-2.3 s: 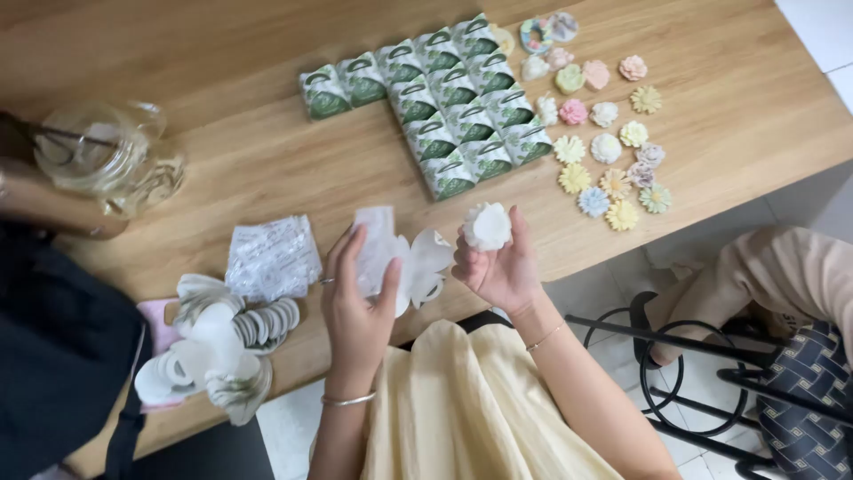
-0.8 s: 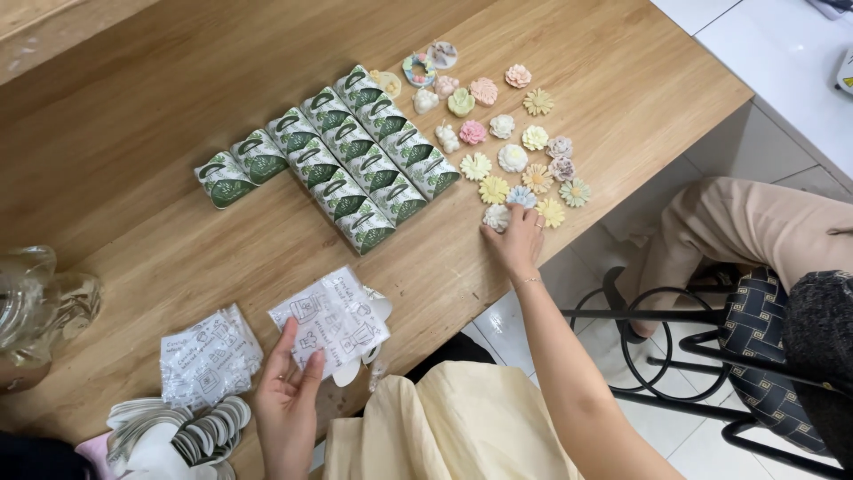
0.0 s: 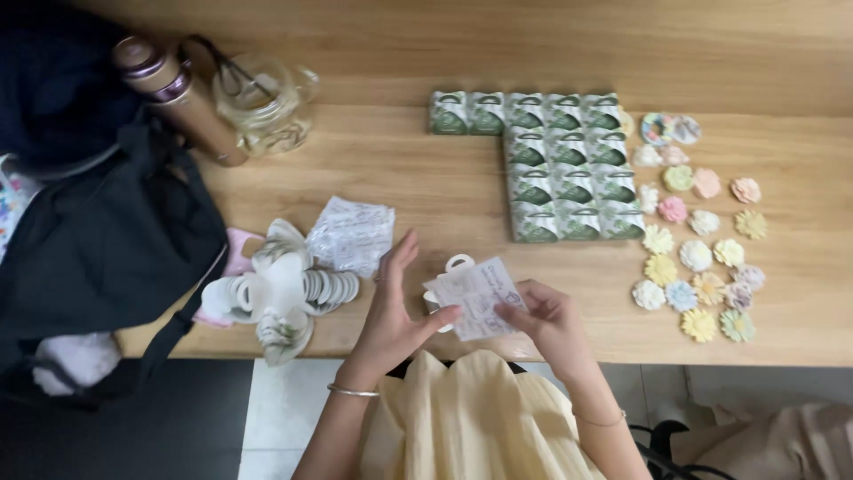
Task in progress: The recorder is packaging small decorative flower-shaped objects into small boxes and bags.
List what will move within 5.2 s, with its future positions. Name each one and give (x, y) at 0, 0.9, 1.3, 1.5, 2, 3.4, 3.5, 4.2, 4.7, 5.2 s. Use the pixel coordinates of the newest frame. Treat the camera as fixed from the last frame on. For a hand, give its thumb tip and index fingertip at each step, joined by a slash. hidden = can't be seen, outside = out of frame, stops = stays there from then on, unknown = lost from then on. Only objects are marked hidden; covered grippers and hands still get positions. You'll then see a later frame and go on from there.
small printed plastic bag: (478, 297) (455, 298) (411, 275) (440, 273) (463, 302) (363, 235) (362, 235) (357, 240) stops
green and white paper box: (449, 283) (449, 283) (449, 283) hidden hidden (474, 300) (474, 298) (405, 234) (293, 303) (288, 290)
left hand: (455, 306)/(410, 230) (417, 294)/(404, 257) (397, 291)/(388, 272) (452, 320)/(445, 295) (452, 318)/(433, 263) (389, 264)/(379, 249) (393, 268)/(380, 250) (275, 318)/(252, 306) (269, 344)/(260, 337) (300, 322)/(283, 308)
right hand: (501, 308)/(497, 299) (473, 302)/(471, 276) (483, 290)/(486, 266) (470, 294)/(461, 269) (495, 277)/(481, 271) (501, 328)/(489, 302) (500, 337)/(481, 308) (412, 298)/(365, 282) (341, 318)/(325, 320) (320, 330)/(304, 304)

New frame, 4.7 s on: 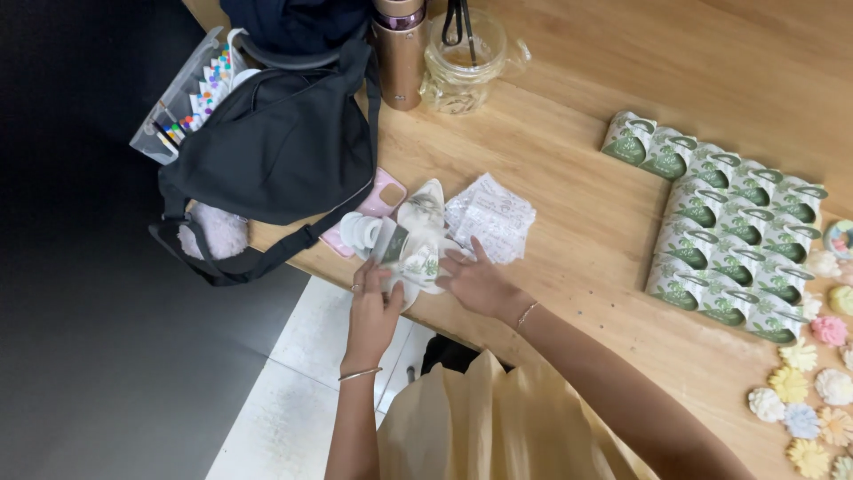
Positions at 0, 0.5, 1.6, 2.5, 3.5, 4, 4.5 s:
green and white paper box: (628, 137) (628, 137) (628, 137) (641, 212) (576, 316) (598, 321) (598, 320)
left hand: (399, 284)/(392, 273) (433, 277)/(423, 257) (644, 219)/(657, 202) (663, 197)/(667, 195) (571, 308)/(565, 307) (604, 318)/(602, 315) (601, 316)/(595, 313)
right hand: (458, 288)/(442, 283) (445, 292)/(440, 262) (577, 351)/(605, 310) (608, 341)/(615, 312) (598, 318)/(599, 319) (613, 330)/(622, 311) (642, 336)/(643, 328)

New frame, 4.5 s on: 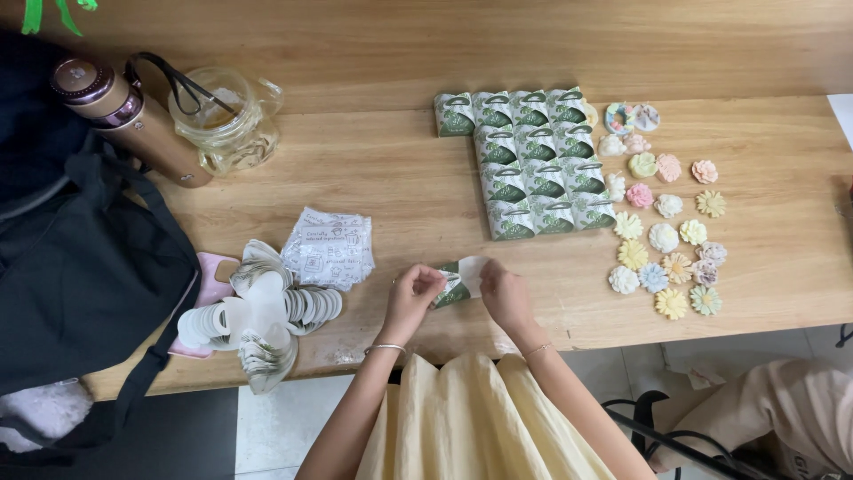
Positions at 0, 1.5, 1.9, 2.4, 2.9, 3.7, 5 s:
green and white paper box: (453, 283) (446, 283) (451, 289) (496, 293) stops
small printed plastic bag: hidden (448, 283) (444, 284) (476, 264) (450, 279) (459, 288) (466, 278)
cream flower ornament: hidden (446, 283) (446, 284) (475, 260) (453, 278) (447, 286) (453, 269)
left hand: (445, 281)/(441, 280) (408, 299)/(406, 282) (416, 309)/(418, 292) (457, 287)/(456, 290) (438, 278)/(424, 244) (455, 297)/(423, 245) (444, 272)/(441, 249)
right hand: (491, 276)/(489, 269) (463, 289)/(464, 279) (442, 299)/(463, 274) (477, 269)/(486, 245) (487, 263)/(470, 270) (476, 296)/(463, 268) (485, 278)/(474, 259)

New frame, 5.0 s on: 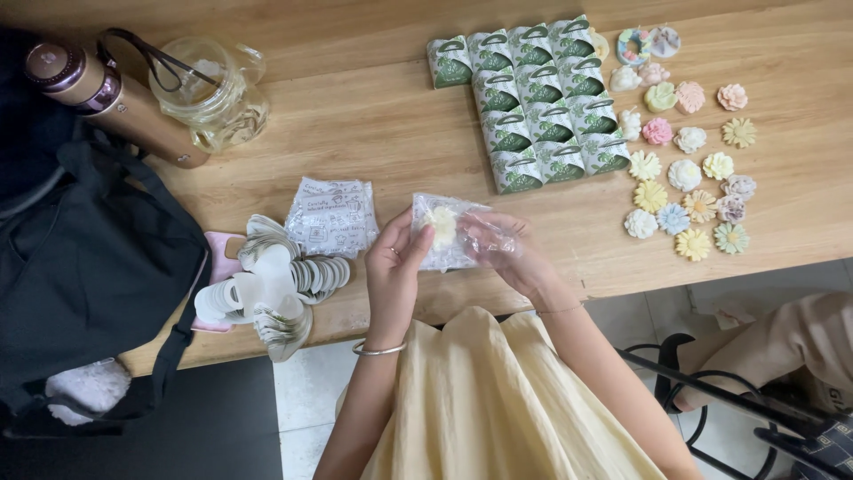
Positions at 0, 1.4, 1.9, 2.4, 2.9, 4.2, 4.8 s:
small printed plastic bag: (456, 233) (433, 205) (475, 190) (460, 202) (458, 276) (464, 191) (485, 179)
cream flower ornament: (441, 225) (490, 203) (480, 221) (479, 219) (467, 218) (480, 219) (487, 218)
left hand: (430, 230)/(427, 205) (463, 246)/(424, 190) (482, 250)/(466, 202) (490, 247)/(459, 201) (447, 212)/(458, 245) (489, 249)/(455, 193) (495, 244)/(471, 195)
right hand: (478, 232)/(467, 213) (508, 214)/(501, 178) (494, 210)/(483, 195) (512, 204)/(483, 190) (496, 221)/(484, 224) (509, 212)/(485, 194) (497, 226)/(467, 208)

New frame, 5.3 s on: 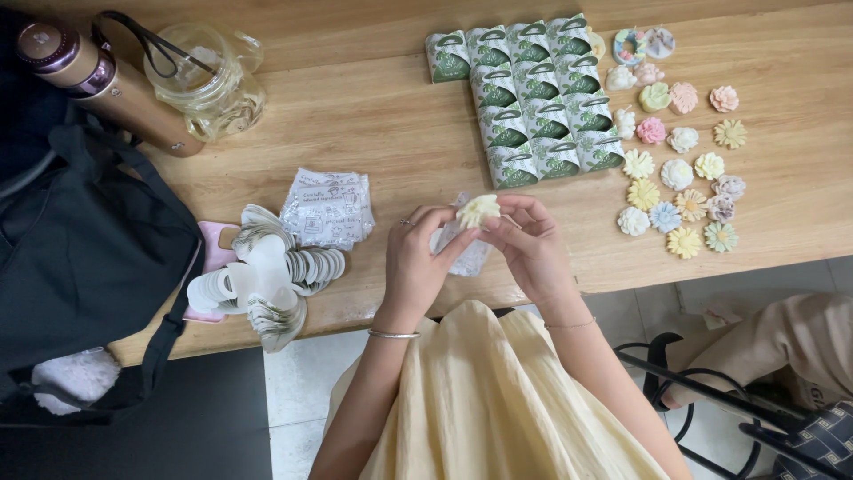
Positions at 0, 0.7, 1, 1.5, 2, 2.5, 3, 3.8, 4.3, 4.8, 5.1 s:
small printed plastic bag: (462, 251) (462, 266) (467, 276) (470, 281) (470, 275) (465, 269) (458, 223) (447, 242) (425, 254) (452, 240) (453, 225)
cream flower ornament: (477, 212) (459, 237) (463, 236) (463, 228) (465, 223) (462, 222) (470, 220) (491, 217) (605, 208) stops
left hand: (476, 231)/(458, 218) (467, 247)/(460, 224) (483, 254)/(468, 223) (490, 254)/(469, 225) (483, 245)/(470, 222) (483, 248)/(464, 214) (487, 246)/(463, 201) (503, 252)/(481, 211) (443, 244)/(443, 231) (456, 251)/(459, 212) (444, 250)/(433, 206)
right hand: (498, 223)/(499, 200) (468, 247)/(475, 228) (471, 243)/(474, 218) (483, 234)/(479, 211) (488, 239)/(493, 203) (485, 240)/(486, 211) (497, 225)/(489, 203) (524, 221)/(510, 206) (622, 218)/(620, 211) (608, 216)/(605, 216) (545, 221)/(529, 208)

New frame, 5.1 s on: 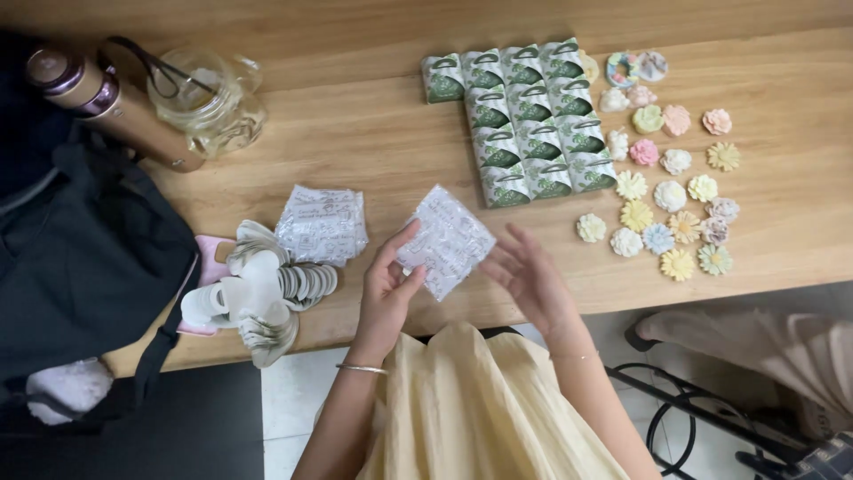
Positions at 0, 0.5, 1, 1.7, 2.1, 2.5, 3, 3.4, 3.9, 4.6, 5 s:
green and white paper box: (450, 245) (450, 245) (450, 245) (456, 249) (420, 171) (246, 304) (250, 285) (256, 284) (274, 288) stops
small printed plastic bag: (445, 241) (419, 299) (333, 222) (328, 218) (333, 223) stops
green and white paper box: (443, 77) (443, 77) (443, 77) (443, 77) (443, 77) (443, 77) (443, 77) (443, 77) (443, 77) (469, 97) (466, 208)
left hand: (428, 269)/(418, 225) (389, 273)/(365, 243) (310, 196)/(309, 196) (354, 241)/(343, 229) (243, 336)/(213, 320) (251, 357)/(239, 348) (261, 343)/(239, 311) (278, 329)/(239, 301) (376, 208)/(375, 189) (475, 85)/(474, 70) (470, 179)/(471, 174)
right hand: (532, 240)/(517, 227) (426, 284)/(420, 283) (487, 265)/(477, 265) (453, 285)/(445, 277) (392, 255)/(363, 240) (301, 311)/(278, 319) (288, 331)/(267, 299) (302, 318)/(273, 296) (478, 261)/(478, 230) (473, 298)/(493, 246) (482, 287)/(489, 253)

